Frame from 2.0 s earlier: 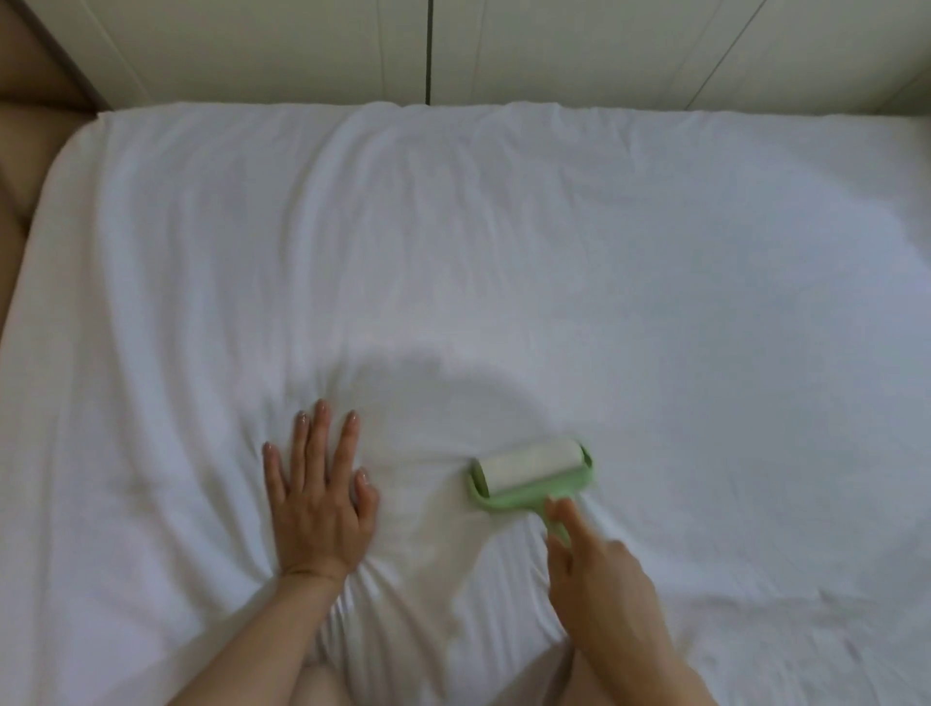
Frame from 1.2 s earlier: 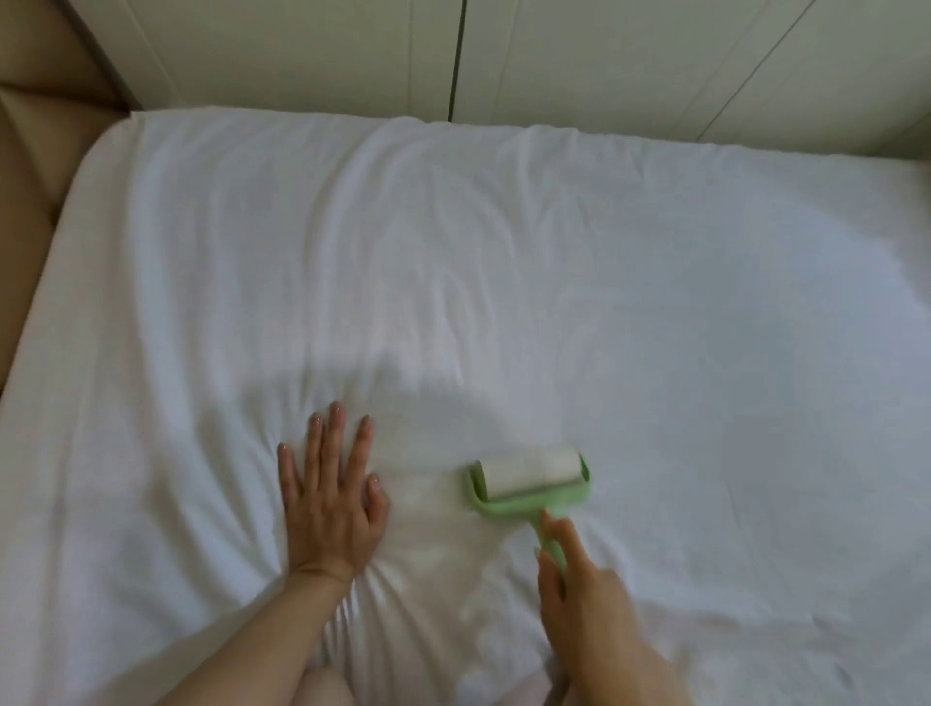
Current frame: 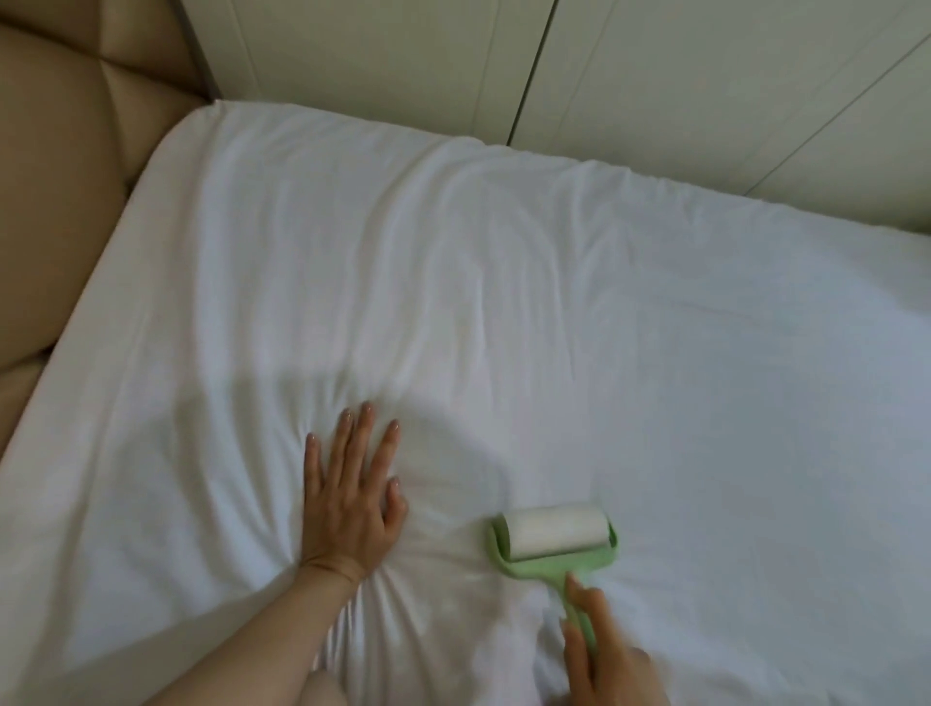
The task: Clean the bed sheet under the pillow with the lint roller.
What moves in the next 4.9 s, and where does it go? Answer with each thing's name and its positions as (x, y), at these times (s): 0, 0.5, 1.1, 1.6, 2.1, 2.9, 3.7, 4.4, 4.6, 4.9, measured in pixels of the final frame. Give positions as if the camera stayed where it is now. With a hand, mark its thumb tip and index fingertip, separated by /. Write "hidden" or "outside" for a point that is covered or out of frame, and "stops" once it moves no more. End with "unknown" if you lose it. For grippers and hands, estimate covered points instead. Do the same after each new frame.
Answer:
green lint roller: (556, 553) (611, 442) (583, 246) (583, 280) (563, 179) (550, 159) (557, 180) (439, 174) stops
left hand: (389, 476)/(388, 421) (415, 446)/(411, 397) (403, 240)/(397, 208) (397, 241)/(394, 205) (393, 243)/(395, 207) (501, 219)/(507, 201) (360, 133)/(328, 120) (321, 95)/(302, 96) (318, 110)/(304, 108) (292, 112)/(268, 111)
right hand: (567, 621)/(569, 568) (617, 517)/(618, 484) (592, 280)/(593, 272) (590, 321)/(590, 301) (571, 215)/(572, 202) (557, 194)/(564, 169) (559, 220)/(566, 204) (453, 222)/(456, 203) (451, 229)/(454, 205) (448, 230)/(453, 201)

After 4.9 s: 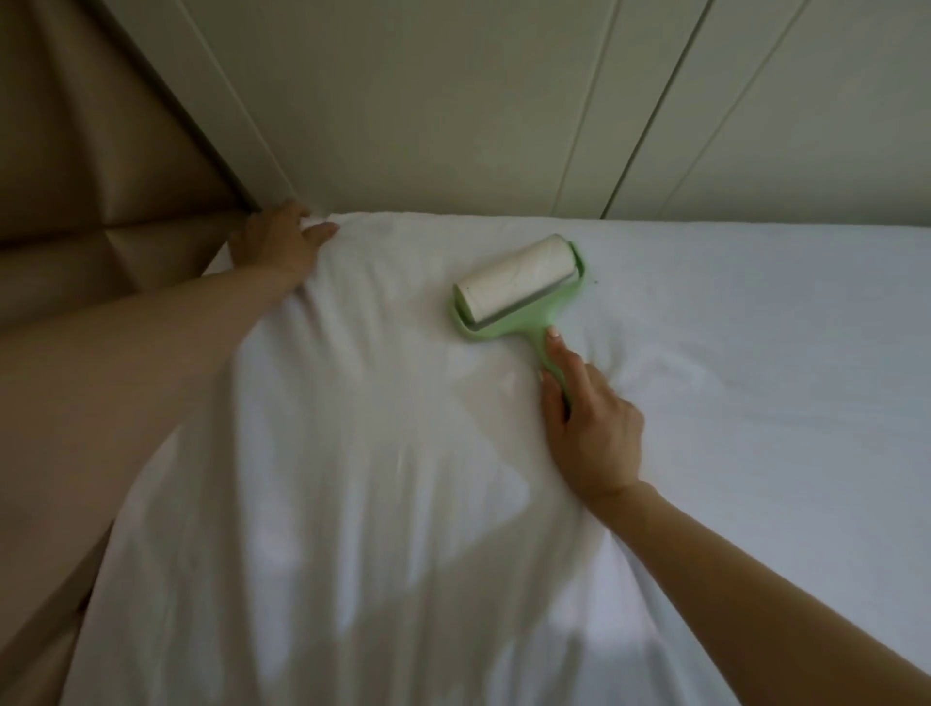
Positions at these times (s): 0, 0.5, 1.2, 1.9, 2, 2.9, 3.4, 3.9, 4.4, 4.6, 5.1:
green lint roller: (524, 300) (620, 280) (620, 320) (458, 277) (440, 241) (448, 292) (439, 261) (429, 244) (454, 336) (435, 270) (508, 599)
left hand: (332, 220)/(306, 219) (300, 213)/(272, 211) (448, 276)/(452, 238) (324, 280)/(323, 244) (323, 281)/(323, 245) (315, 286)/(315, 240) (317, 285)/(318, 239) (320, 284)/(325, 243) (318, 310)/(302, 261) (298, 370)/(286, 317) (350, 495)/(346, 432)
right hand: (547, 375)/(549, 329) (644, 325)/(646, 296) (637, 380)/(623, 324) (476, 302)/(487, 288) (453, 268)/(462, 262) (453, 358)/(460, 301) (446, 318)/(450, 269) (436, 293)/(444, 254) (462, 391)/(475, 342) (440, 318)/(455, 279) (515, 701)/(527, 619)

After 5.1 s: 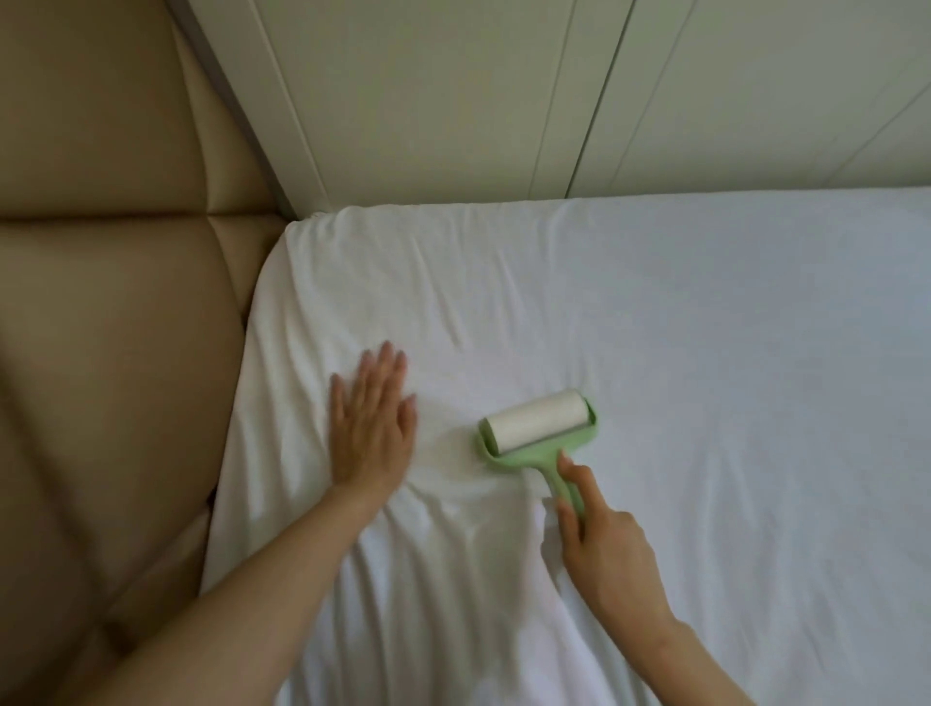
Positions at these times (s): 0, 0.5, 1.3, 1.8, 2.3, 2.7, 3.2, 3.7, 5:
green lint roller: (541, 438) (505, 353) (529, 413) (584, 549) (611, 624) (593, 584) outside (546, 516) outside
left hand: (409, 401)/(397, 362) (473, 506)/(476, 456) (446, 557)/(443, 502) (353, 562)/(336, 507) (510, 617)/(505, 553) (369, 593)/(339, 535) (501, 614)/(496, 546) (318, 624)/(305, 562) outside
right hand: (557, 499)/(556, 451) (527, 387)/(520, 363) (553, 453)/(549, 423) (619, 605)/(606, 558) (644, 691)/(627, 629) (626, 637)/(612, 592) outside (585, 554)/(569, 515) (518, 636)/(494, 565)

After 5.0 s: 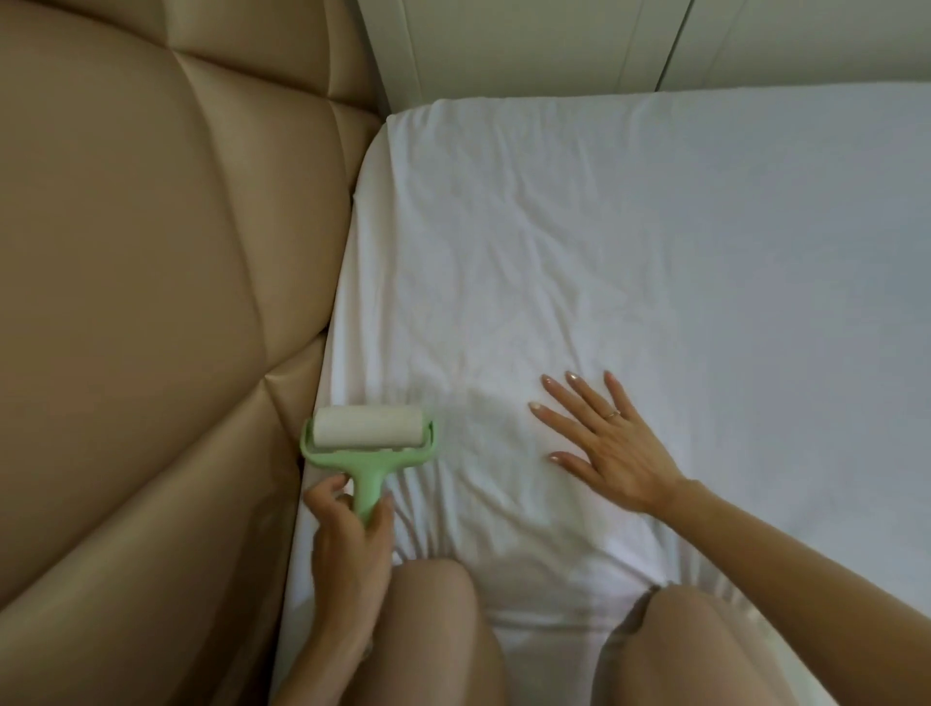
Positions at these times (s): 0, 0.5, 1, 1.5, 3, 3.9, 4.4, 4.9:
green lint roller: (368, 448) (413, 436) (446, 430) (454, 394) (471, 359) (447, 526) (367, 344) (365, 547)
left hand: (389, 490)/(351, 483) (419, 490)/(395, 474) (448, 471)/(429, 428) (453, 421)/(440, 389) (475, 393)/(460, 363) (458, 580)/(444, 521) (372, 378)/(359, 359) (378, 598)/(369, 556)
right hand: (557, 451)/(543, 402) (546, 387)/(555, 341) (593, 381)/(591, 338) (605, 375)/(597, 331) stops

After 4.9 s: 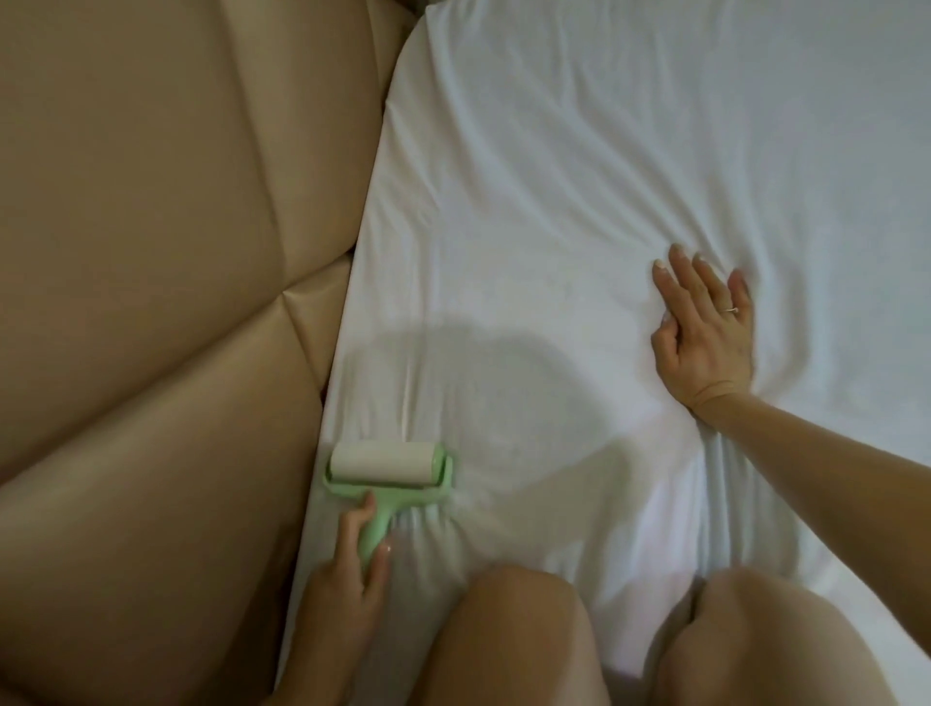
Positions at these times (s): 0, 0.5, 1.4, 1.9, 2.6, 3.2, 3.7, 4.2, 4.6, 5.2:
green lint roller: (387, 482) (393, 484) (593, 216) (560, 381) (589, 229) (625, 58) outside (599, 109) outside (550, 58)
left hand: (399, 534)/(391, 491) (401, 552)/(403, 511) (589, 241)/(579, 218) (570, 428)/(562, 420) (592, 252)/(580, 217) (621, 80)/(607, 67) (640, 19)/outside (593, 132)/(587, 116) outside (549, 83)/(537, 72)
right hand: (670, 316)/(661, 265) (669, 316)/(660, 266) (712, 288)/(725, 235) (727, 261)/(740, 206) (748, 132)/(764, 87) (700, 137)/(712, 90) (707, 139)/(713, 89) (706, 138)/(710, 90) (710, 133)/(712, 88) (683, 103)/(700, 57)

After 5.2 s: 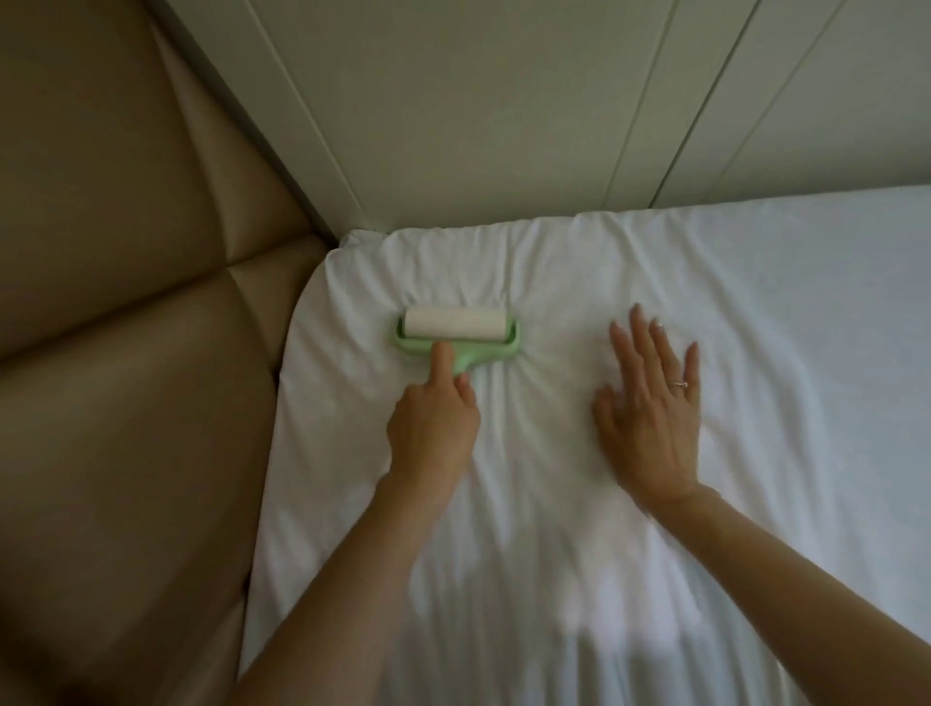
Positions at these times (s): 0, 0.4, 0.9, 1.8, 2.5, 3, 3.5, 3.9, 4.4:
green lint roller: (457, 339) (453, 290) (358, 239) (365, 236) (322, 349) (327, 302) (355, 235) (330, 409) (327, 474)
left hand: (459, 374)/(446, 347) (456, 319)/(440, 288) (360, 269)/(357, 262) (357, 251)/(341, 234) (315, 374)/(310, 367) (331, 333)/(322, 327) (342, 253)/(333, 256) (322, 445)/(318, 428) (322, 516)/(314, 497)
right hand: (610, 382)/(619, 326) (546, 387)/(537, 335) (546, 390)/(537, 334) (549, 388)/(539, 333) (551, 386)/(540, 335) (552, 386)/(542, 334) (555, 390)/(544, 335) (553, 390)/(542, 337) (481, 429)/(474, 368)

